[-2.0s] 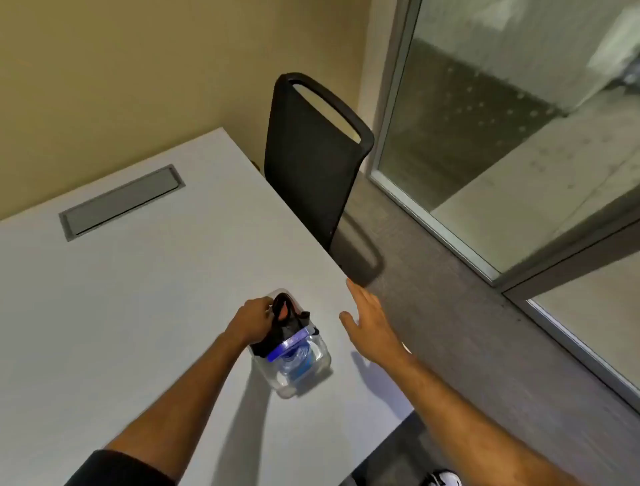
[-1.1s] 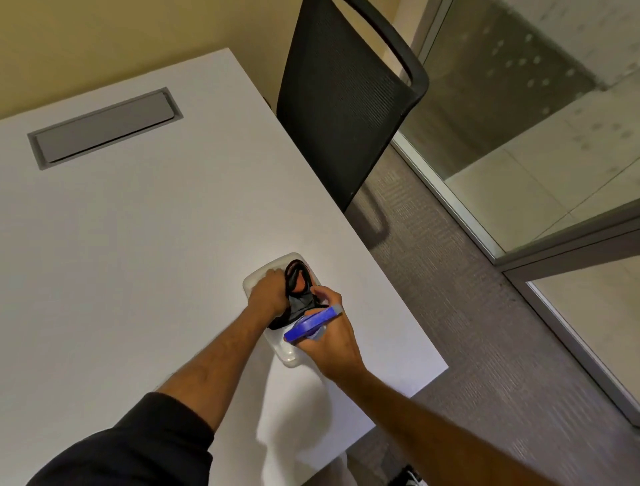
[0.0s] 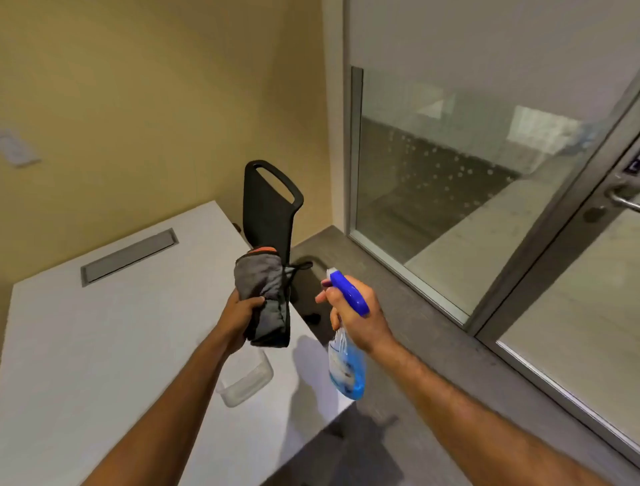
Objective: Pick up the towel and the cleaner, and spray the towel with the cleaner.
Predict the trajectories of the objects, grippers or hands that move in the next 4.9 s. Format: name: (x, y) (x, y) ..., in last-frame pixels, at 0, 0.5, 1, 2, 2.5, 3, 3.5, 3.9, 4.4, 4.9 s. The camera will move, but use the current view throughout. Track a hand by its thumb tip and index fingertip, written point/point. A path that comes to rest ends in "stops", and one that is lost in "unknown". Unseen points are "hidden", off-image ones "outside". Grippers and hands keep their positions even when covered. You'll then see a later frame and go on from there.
gray and orange towel: (264, 297) (397, 260) (447, 226) (454, 211) (456, 208) (416, 230) (286, 270) (212, 284) (227, 283) (322, 237)
blue spray cleaner bottle: (346, 346) (477, 366) (526, 347) (538, 361) (545, 355) (506, 346) (352, 329) (297, 342) (282, 354) (290, 353)
left hand: (263, 302)/(261, 283) (389, 246)/(391, 243) (440, 211)/(442, 206) (447, 196)/(448, 194) (452, 195)/(450, 194) (405, 215)/(409, 210) (274, 254)/(280, 250) (198, 276)/(207, 272) (216, 273)/(224, 270) (313, 225)/(322, 222)
right hand: (326, 290)/(324, 293) (450, 285)/(448, 310) (519, 261)/(508, 286) (504, 264)/(493, 288) (505, 254)/(496, 283) (482, 261)/(471, 280) (335, 288)/(341, 289) (286, 333)/(298, 319) (271, 359)/(285, 333) (345, 303)/(364, 272)

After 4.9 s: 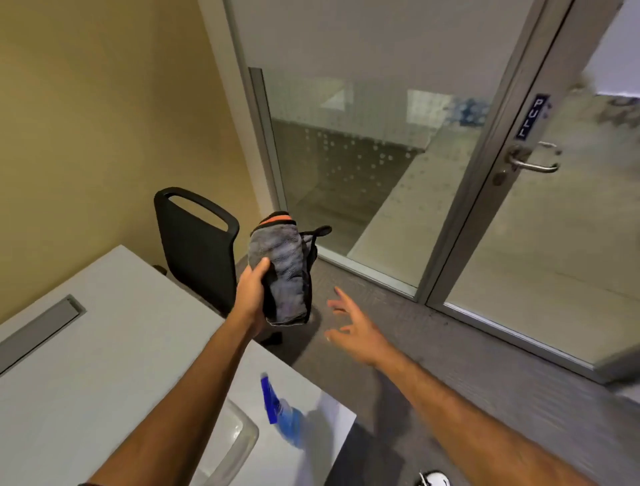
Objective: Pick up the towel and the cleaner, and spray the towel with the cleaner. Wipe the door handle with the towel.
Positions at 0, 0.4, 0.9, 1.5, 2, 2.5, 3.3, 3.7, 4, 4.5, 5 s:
gray and orange towel: (282, 270) (416, 204) (498, 170) (525, 146) (536, 142) (558, 102) (539, 119) (556, 150) (543, 164) (540, 162) (517, 155)
left hand: (269, 258)/(278, 252) (407, 192)/(412, 192) (505, 176)/(498, 160) (529, 145)/(533, 132) (542, 115)/(562, 85) (556, 79)/(585, 64) (554, 84)/(587, 68) (553, 86)/(587, 69) (552, 87)/(587, 70) (551, 87)/(584, 73) (550, 87)/(582, 74)
right hand: (327, 334)/(335, 293) (443, 212)/(444, 209) (521, 153)/(509, 154) (533, 136)/(537, 135) (544, 130)/(550, 134) (538, 102)/(551, 101) (508, 129)/(535, 114) (548, 158)/(568, 142) (539, 170)/(551, 157) (538, 171)/(539, 159) (499, 165)/(517, 147)

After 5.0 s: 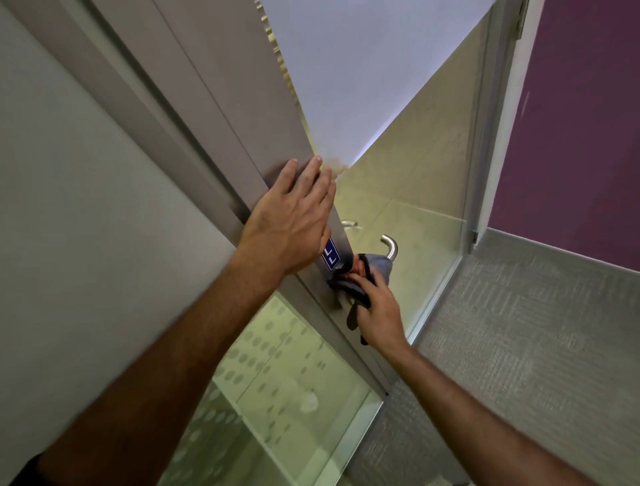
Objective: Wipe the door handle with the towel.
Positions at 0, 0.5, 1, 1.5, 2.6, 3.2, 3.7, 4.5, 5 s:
gray and orange towel: (362, 281) (372, 280) (362, 291) (376, 306) (353, 316) (364, 257) (395, 229) (359, 315) (365, 285)
left hand: (334, 218)/(333, 172) (338, 237)/(346, 197) (339, 243)/(343, 206) (339, 243)/(343, 206) (340, 243)/(341, 209) stops
right hand: (364, 309)/(347, 275) (361, 290)/(366, 282) (363, 315)/(355, 287) (372, 311)/(375, 293) (350, 313)/(353, 306) (368, 285)/(358, 268) (410, 246)/(391, 233) (368, 303)/(369, 295) (354, 309)/(348, 298)

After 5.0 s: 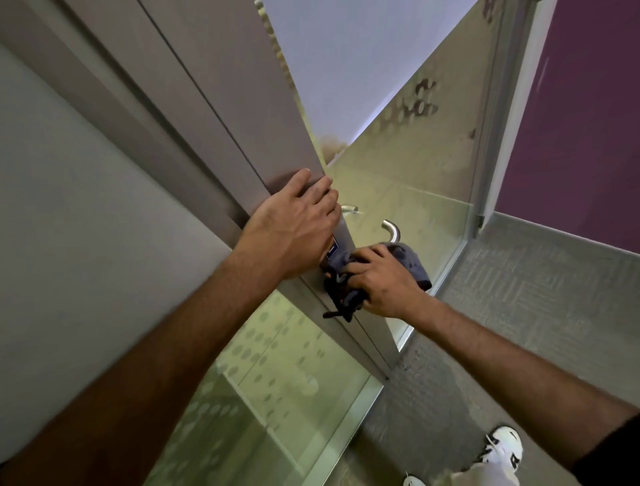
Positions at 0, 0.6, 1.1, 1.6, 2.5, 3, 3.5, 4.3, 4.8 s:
gray and orange towel: (365, 275) (350, 264) (390, 225) (407, 248) (387, 293) (394, 225) (378, 245) (337, 265) (373, 234)
left hand: (333, 230)/(336, 195) (334, 230)/(328, 198) (333, 229)/(330, 198) (334, 232)/(330, 203) (334, 229)/(338, 192) (336, 229)/(335, 194) (342, 228)/(347, 186) (339, 240)/(321, 213) (341, 236)/(328, 214)
right hand: (354, 300)/(347, 289) (355, 256)/(348, 255) (408, 237)/(380, 219) (394, 223)/(384, 232) (418, 266)/(398, 271) (395, 222)/(390, 224) (370, 258)/(362, 250) (339, 282)/(347, 275) (389, 242)/(371, 225)

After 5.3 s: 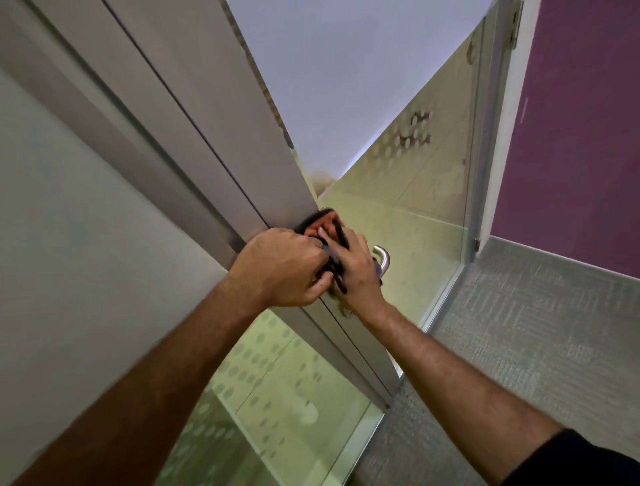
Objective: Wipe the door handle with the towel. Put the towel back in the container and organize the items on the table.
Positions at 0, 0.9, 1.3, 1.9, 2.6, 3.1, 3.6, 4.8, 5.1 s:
gray and orange towel: (329, 243) (380, 264) (353, 308) (389, 289) (452, 255) (547, 295) outside hidden hidden
left hand: (332, 272)/(313, 271) (319, 271)/(332, 224) (317, 274)/(329, 223) (318, 270)/(327, 226) (441, 250)/(423, 262) (485, 283)/(464, 279) outside unknown
right hand: (326, 264)/(319, 230) (378, 255)/(373, 235) (372, 281)/(349, 295) unknown

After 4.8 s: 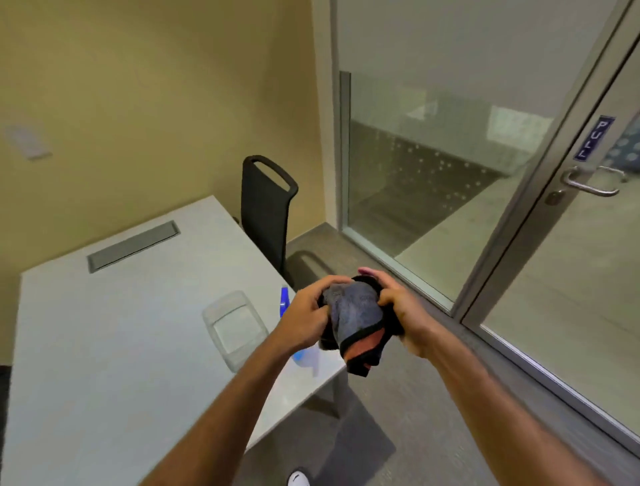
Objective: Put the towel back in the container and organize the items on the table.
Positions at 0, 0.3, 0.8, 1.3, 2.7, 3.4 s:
gray and orange towel: (356, 323) (246, 317) (197, 292) (219, 307) stops
blue spray cleaner bottle: (291, 329) (291, 329) (291, 329) (291, 329) (292, 325) (265, 307)
left hand: (339, 303)/(351, 286) (245, 292)/(248, 278) (189, 283)/(195, 279) (208, 303)/(210, 299) (294, 346)/(287, 325) (268, 317)/(267, 307)
right hand: (376, 307)/(353, 274) (249, 301)/(251, 281) (210, 284)/(218, 280) (230, 310)/(237, 302) (299, 313)/(291, 293) (258, 305)/(262, 282)

